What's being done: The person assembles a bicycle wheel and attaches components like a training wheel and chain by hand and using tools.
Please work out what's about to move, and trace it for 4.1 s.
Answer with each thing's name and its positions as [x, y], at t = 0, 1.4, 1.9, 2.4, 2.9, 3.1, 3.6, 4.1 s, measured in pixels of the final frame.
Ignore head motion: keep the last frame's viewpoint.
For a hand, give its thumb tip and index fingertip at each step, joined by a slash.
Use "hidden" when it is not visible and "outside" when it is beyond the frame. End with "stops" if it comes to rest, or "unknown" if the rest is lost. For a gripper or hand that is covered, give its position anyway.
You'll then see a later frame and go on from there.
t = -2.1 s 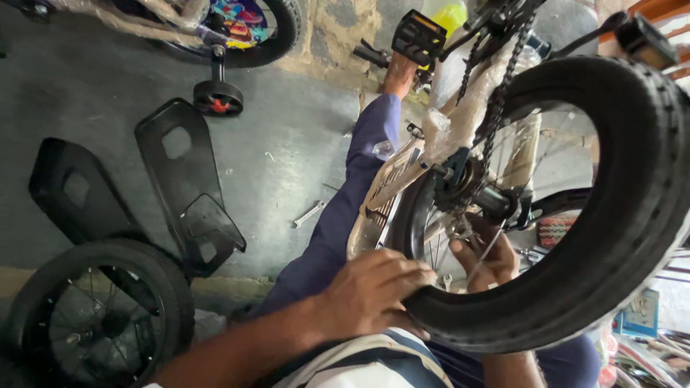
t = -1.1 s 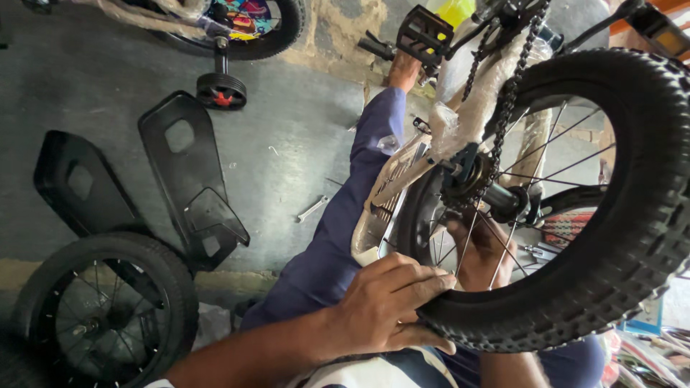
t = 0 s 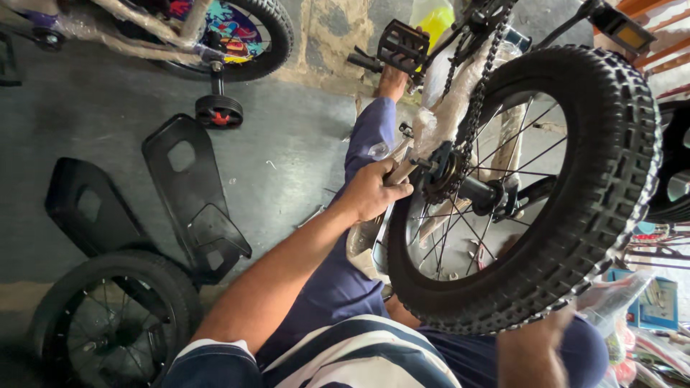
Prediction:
left hand: [411, 189]/[399, 183] [410, 197]/[399, 188] [409, 196]/[398, 186] [410, 196]/[399, 186] [411, 196]/[399, 187] [410, 196]/[399, 187] [410, 197]/[400, 185] [398, 239]/[388, 204]
right hand: [536, 263]/[529, 254] [542, 256]/[522, 217] [459, 267]/[459, 260] [456, 270]/[462, 262] [452, 271]/[455, 260] [430, 277]/[431, 252] [462, 300]/[478, 276] [447, 266]/[445, 258]

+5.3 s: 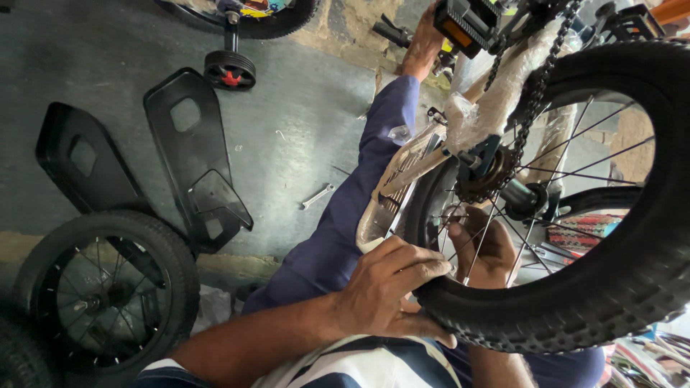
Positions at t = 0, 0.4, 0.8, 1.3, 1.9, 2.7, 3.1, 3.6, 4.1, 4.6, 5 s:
small round metal spoke wrench: [454, 216] [449, 218] [438, 223] [441, 218] [447, 220] [446, 225] [442, 226] [452, 212] [443, 209] [482, 216] [463, 220]
left hand: [449, 347]/[444, 265] [449, 344]/[443, 264] [451, 347]/[445, 270] [450, 350]/[446, 270] [451, 352]/[446, 273] [453, 354]/[447, 273] [413, 313]/[426, 253] [449, 359]/[448, 275] [455, 357]/[456, 270] [427, 310]/[437, 256] [411, 291]/[423, 243]
right hand: [452, 227]/[463, 211] [445, 225]/[460, 211] [430, 225]/[459, 225] [441, 227]/[440, 208] [439, 232]/[452, 213] [437, 240]/[440, 223] [442, 235]/[452, 215] [458, 220]/[468, 207] [438, 214]/[447, 210] [483, 222]/[493, 212] [466, 230]/[478, 212]

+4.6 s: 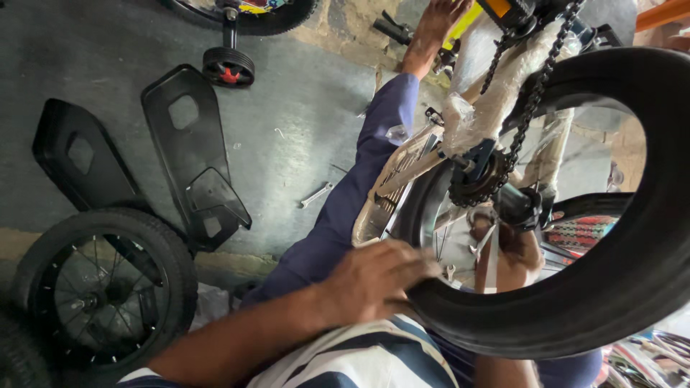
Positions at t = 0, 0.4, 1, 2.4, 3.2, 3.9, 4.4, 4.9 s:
black spoked rear wheel with knobby tire: [539, 203] [542, 206] [547, 212] [549, 215] [545, 201] [542, 204] [544, 201] [538, 196]
small round metal spoke wrench: [480, 219] [461, 222] [450, 220] [444, 221] hidden hidden hidden hidden
left hand: [423, 312]/[435, 258] [408, 292]/[421, 245] [410, 305]/[421, 254] [412, 293]/[418, 245] [429, 187]/[412, 171] [427, 189]/[413, 173] [428, 188]/[415, 171] [426, 186]/[416, 165]
right hand: [480, 225]/[491, 214] [464, 232]/[476, 214] [449, 221]/[460, 218] [434, 219]/[453, 214] [629, 295]/[581, 255] [443, 299]/[457, 270] [611, 238]/[597, 219] [452, 272]/[459, 254]

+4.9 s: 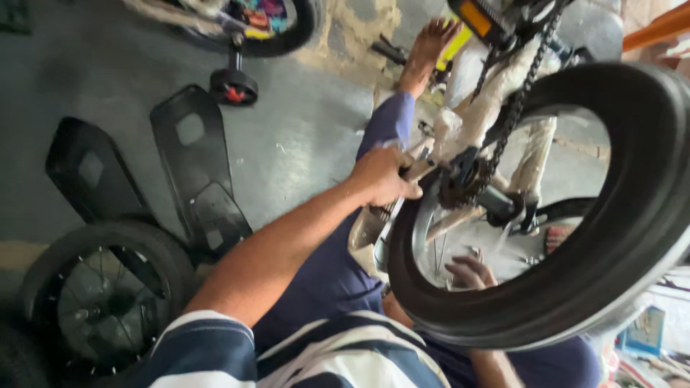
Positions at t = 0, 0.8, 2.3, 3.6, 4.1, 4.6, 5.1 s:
left hand: [419, 197]/[409, 178] [418, 198]/[407, 182] [420, 199]/[408, 182] [419, 340]/[418, 264] [423, 345]/[423, 268] [421, 342]/[422, 268] [422, 350]/[423, 273]
right hand: [447, 281]/[454, 263] [426, 294]/[434, 279] [415, 297]/[421, 279] [435, 233]/[449, 216] [423, 230]/[445, 227] [444, 232]/[450, 217] [433, 236]/[447, 220]

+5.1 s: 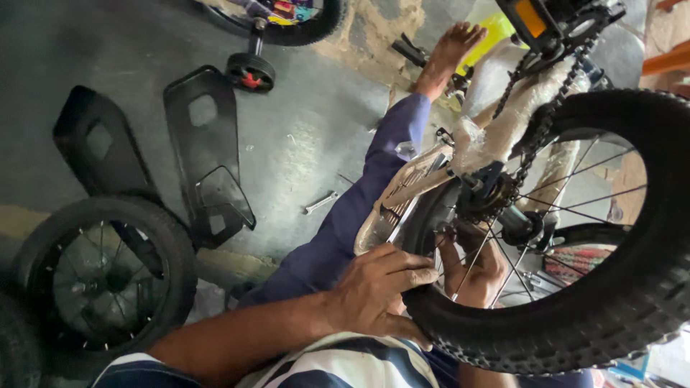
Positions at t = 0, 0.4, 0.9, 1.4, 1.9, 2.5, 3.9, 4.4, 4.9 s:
child's bicycle with plastic-wrapped frame: [507, 123] [509, 120] [507, 123] [510, 125] [509, 124] [500, 122] [497, 111] [490, 111] [489, 113]
black spoked rear wheel with knobby tire: [541, 226] [544, 225] [543, 224] [543, 224] [543, 224] [535, 224] [537, 214] [526, 206] [534, 204]
small round metal spoke wrench: [445, 230] [457, 227] [448, 230] [451, 232] [448, 228] [466, 237] hidden hidden hidden
left hand: [424, 348]/[431, 273] [423, 345]/[432, 271] [428, 347]/[435, 271] [427, 347]/[435, 270] [426, 346]/[434, 269] [405, 304]/[426, 254] [415, 224]/[410, 198] [420, 189]/[404, 175] [420, 194]/[403, 181]
right hand: [440, 238]/[455, 224] [453, 242]/[464, 228] [449, 235]/[459, 224] [451, 242]/[461, 227] [438, 233]/[457, 222] [471, 241]/[483, 232] [457, 223]/[464, 214] [502, 245]/[506, 242] [577, 278]/[567, 245]

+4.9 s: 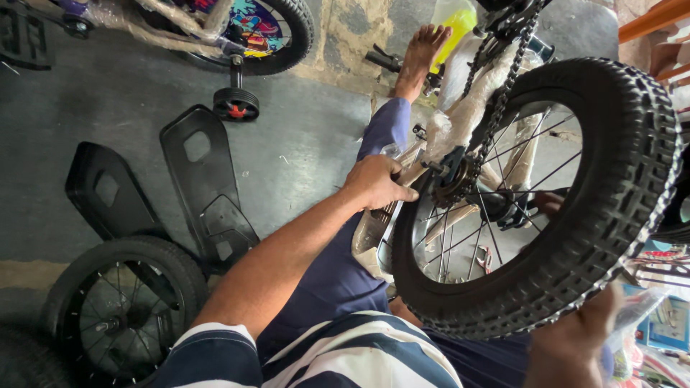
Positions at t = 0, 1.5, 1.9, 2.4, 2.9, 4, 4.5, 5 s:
child's bicycle with plastic-wrapped frame: [469, 110] [470, 115] [469, 108] [471, 111] [471, 116] [529, 166] [575, 187] [566, 173]
black spoked rear wheel with knobby tire: [520, 198] [522, 210] [507, 200] [517, 208] [520, 206] [544, 323] [514, 307] [494, 300]
left hand: [414, 199]/[397, 188] [414, 203]/[399, 187] [413, 202]/[392, 191] [413, 206]/[394, 190] [414, 208]/[398, 195] [432, 255]/[423, 250] [425, 274]/[422, 263] [472, 210]/[461, 181]
right hand: [571, 269]/[559, 235] [468, 270]/[460, 256] [466, 299]/[476, 275] [609, 256]/[573, 223] [463, 321]/[465, 295] [548, 366]/[583, 331] [505, 352]/[546, 325] [481, 355]/[518, 335]

